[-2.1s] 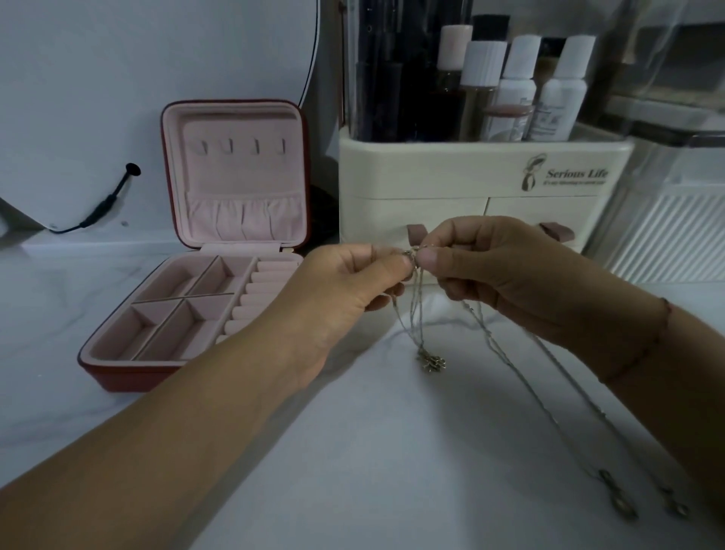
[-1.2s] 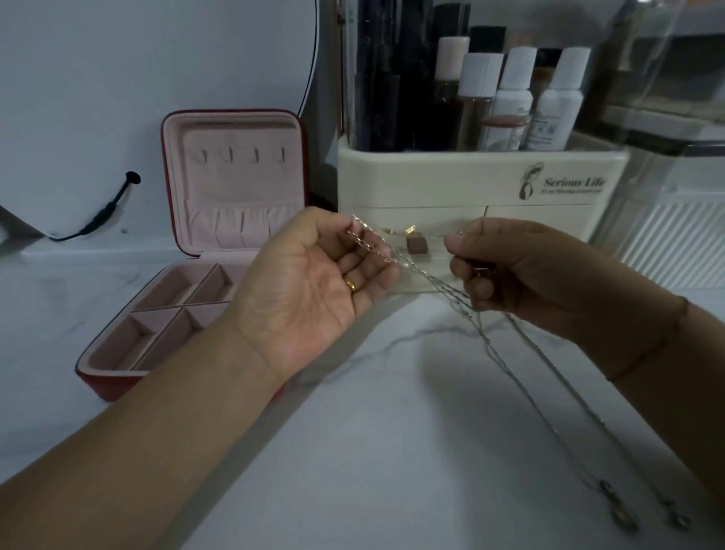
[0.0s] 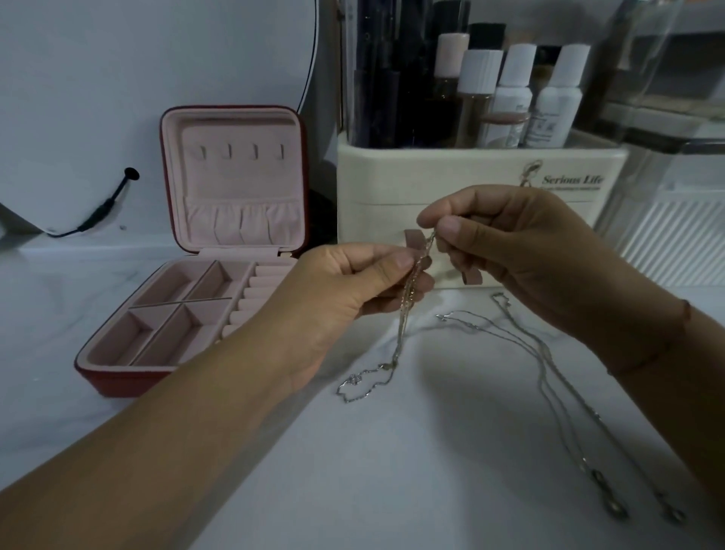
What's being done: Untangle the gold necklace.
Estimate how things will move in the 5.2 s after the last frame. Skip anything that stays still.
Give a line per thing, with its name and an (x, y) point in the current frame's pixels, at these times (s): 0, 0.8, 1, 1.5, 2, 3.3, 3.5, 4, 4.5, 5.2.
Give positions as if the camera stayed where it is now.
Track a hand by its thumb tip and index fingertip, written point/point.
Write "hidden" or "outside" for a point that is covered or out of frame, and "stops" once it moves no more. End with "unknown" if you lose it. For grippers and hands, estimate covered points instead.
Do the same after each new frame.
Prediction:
tangled gold and silver necklace chains: (406, 308) (398, 304) (407, 304) (405, 302) (393, 304) (398, 319) (394, 316) (395, 316) (404, 311) (390, 240)
left hand: (411, 259)/(431, 262) (406, 246)/(412, 264) (413, 258)/(421, 260) (396, 259)/(412, 262) (399, 251)/(410, 265) (404, 270)/(413, 283) (407, 270)/(415, 283) (397, 258)/(404, 269) (404, 264)/(408, 279) (292, 203)/(297, 201)
right hand: (438, 227)/(423, 224) (420, 257)/(408, 256) (436, 246)/(432, 256) (438, 242)/(426, 227) (424, 246)/(416, 235) (411, 285)/(410, 287) (404, 274)/(403, 275) (395, 279)/(394, 279) (410, 254)/(403, 267) (458, 211)/(462, 218)

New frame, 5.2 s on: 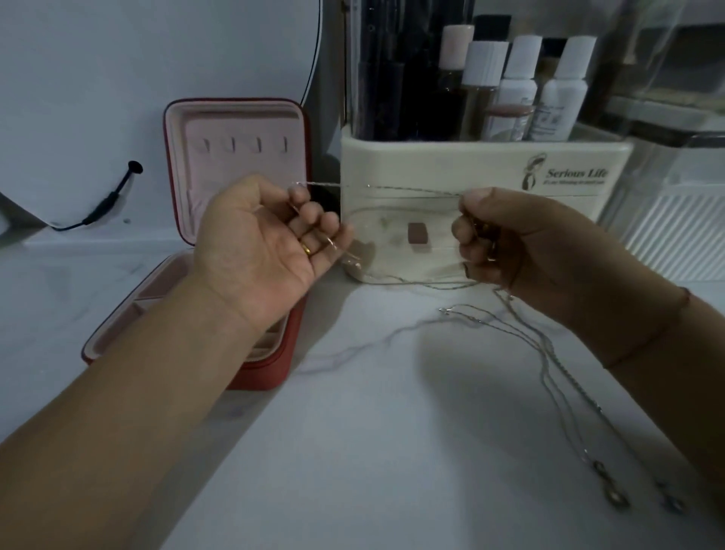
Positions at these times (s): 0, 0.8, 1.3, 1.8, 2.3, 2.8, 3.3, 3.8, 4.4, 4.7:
tangled gold and silver necklace chains: (394, 232) (421, 257) (405, 307) (408, 291) (409, 303) (403, 304) (383, 267) (425, 224) (426, 239) (422, 290)
left hand: (296, 195)/(301, 193) (341, 231)/(350, 244) (426, 266)/(434, 270) (421, 270)/(426, 262) (419, 278)/(424, 279) (429, 282)/(424, 291) (389, 228)/(395, 254) (349, 199)/(343, 226) (320, 178)/(329, 217) (406, 231)/(399, 260)
right hand: (462, 203)/(466, 211) (462, 185)/(462, 185) (426, 246)/(408, 244) (425, 254)/(409, 232) (419, 261)/(408, 256) (413, 258)/(407, 252) (426, 271)/(415, 274) (486, 165)/(490, 189) (480, 174)/(462, 211) (431, 229)/(437, 247)

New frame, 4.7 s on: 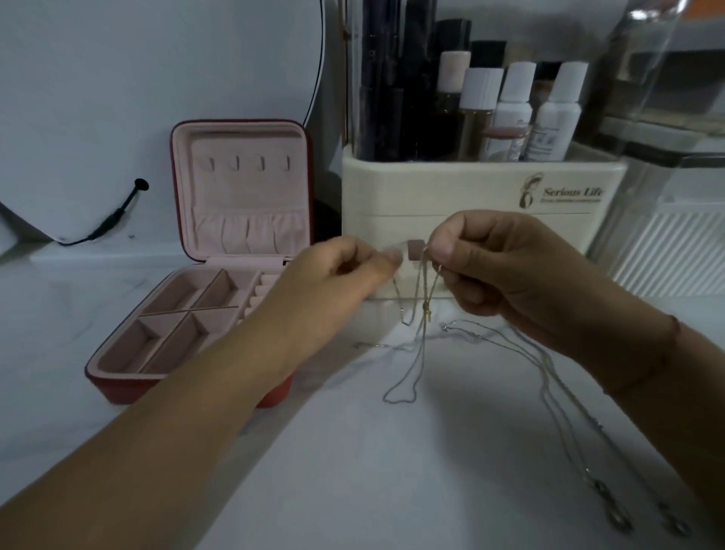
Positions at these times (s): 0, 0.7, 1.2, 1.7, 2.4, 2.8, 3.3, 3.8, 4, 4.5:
tangled gold and silver necklace chains: (421, 308) (402, 329) (404, 331) (400, 329) (391, 328) (393, 323) (416, 261) (425, 262) (431, 261) (420, 302)
left hand: (406, 250)/(399, 278) (412, 292)/(425, 286) (409, 286)/(424, 293) (404, 292)/(424, 293) (408, 288)/(412, 285) (406, 277)/(410, 272) (399, 288)/(403, 284) (377, 282)/(390, 278) (360, 293)/(378, 273) (403, 289)/(425, 286)
right hand: (430, 249)/(436, 266) (424, 267)/(413, 254) (418, 273)/(402, 261) (410, 286)/(398, 269) (411, 296)/(404, 281) (421, 273)/(406, 262) (468, 208)/(458, 220) (482, 193)/(497, 220) (479, 194)/(485, 218) (439, 257)/(429, 249)

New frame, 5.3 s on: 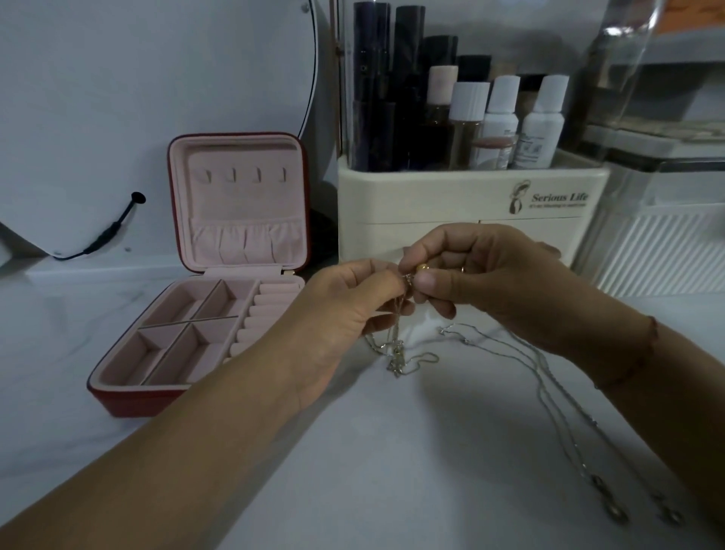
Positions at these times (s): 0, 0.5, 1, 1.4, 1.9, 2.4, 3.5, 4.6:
tangled gold and silver necklace chains: (399, 321) (396, 319) (407, 323) (401, 320) (400, 319) (421, 297) (402, 322) (410, 322)
left hand: (416, 285)/(425, 288) (403, 278)/(420, 277) (435, 292)/(434, 286) (422, 284)/(420, 279) (416, 277)/(420, 276) (407, 285)/(415, 297) (416, 281)/(414, 302) (419, 285)/(423, 290)
right hand: (419, 282)/(401, 273) (418, 288)/(404, 274) (419, 286)/(423, 293) (415, 286)/(411, 283) (417, 289)/(418, 282) (451, 245)/(457, 247) (415, 289)/(406, 283) (420, 280)/(408, 280)

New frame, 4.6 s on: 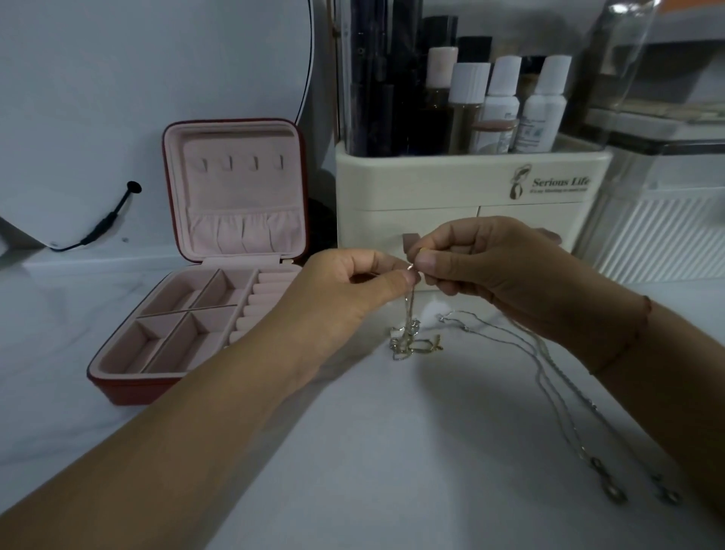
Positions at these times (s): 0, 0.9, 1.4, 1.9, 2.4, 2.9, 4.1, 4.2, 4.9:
tangled gold and silver necklace chains: (409, 308) (408, 300) (404, 286) (391, 281) (417, 299) (402, 315) (442, 233) (437, 240) (419, 316)
left hand: (418, 271)/(422, 277) (409, 270)/(405, 272) (362, 223)/(369, 232) (309, 199)/(318, 218) (399, 267)/(396, 283) (426, 272)/(428, 283) (334, 232)/(344, 231) (338, 238)/(350, 236) (432, 277)/(431, 281)
right hand: (420, 266)/(407, 267) (426, 244)/(411, 252) (413, 264)/(418, 284) (429, 246)/(430, 261) (423, 250)/(414, 251) (414, 246)/(405, 266) (492, 167)/(477, 177) (484, 174)/(468, 186) (414, 245)/(403, 263)

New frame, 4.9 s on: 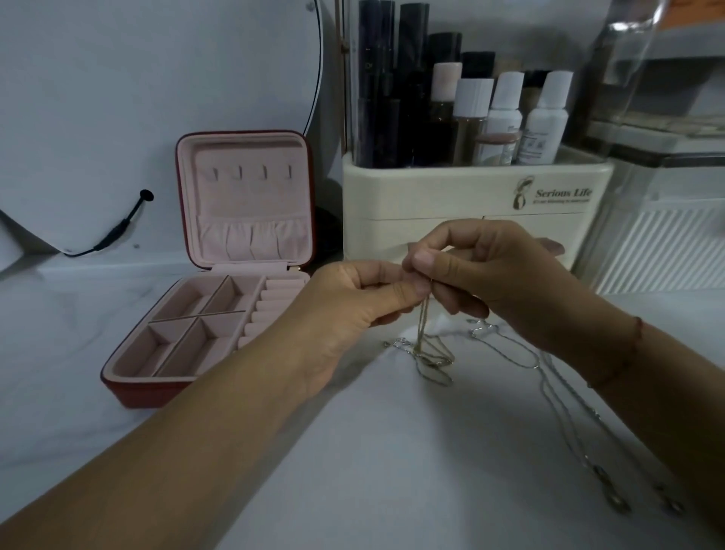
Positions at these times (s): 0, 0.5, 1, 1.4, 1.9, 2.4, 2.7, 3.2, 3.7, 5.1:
tangled gold and silver necklace chains: (424, 323) (425, 324) (417, 321) (412, 284) (433, 277) (422, 320) (424, 321) (402, 292) (414, 275) (463, 214)
left hand: (436, 286)/(435, 289) (437, 298)/(442, 309) (413, 279)/(418, 297) (337, 212)/(340, 226) (350, 238)/(355, 248) (431, 289)/(433, 268) (433, 290)/(431, 266) (379, 236)/(401, 257) (376, 228)/(378, 264) (330, 199)/(372, 266)
right hand: (419, 254)/(408, 271) (420, 269)/(413, 273) (427, 283)/(405, 273) (433, 268)/(424, 260) (458, 211)/(440, 222) (417, 261)/(414, 252) (419, 262)/(426, 254) (420, 263)/(411, 248) (435, 248)/(448, 242) (583, 114)/(584, 119)

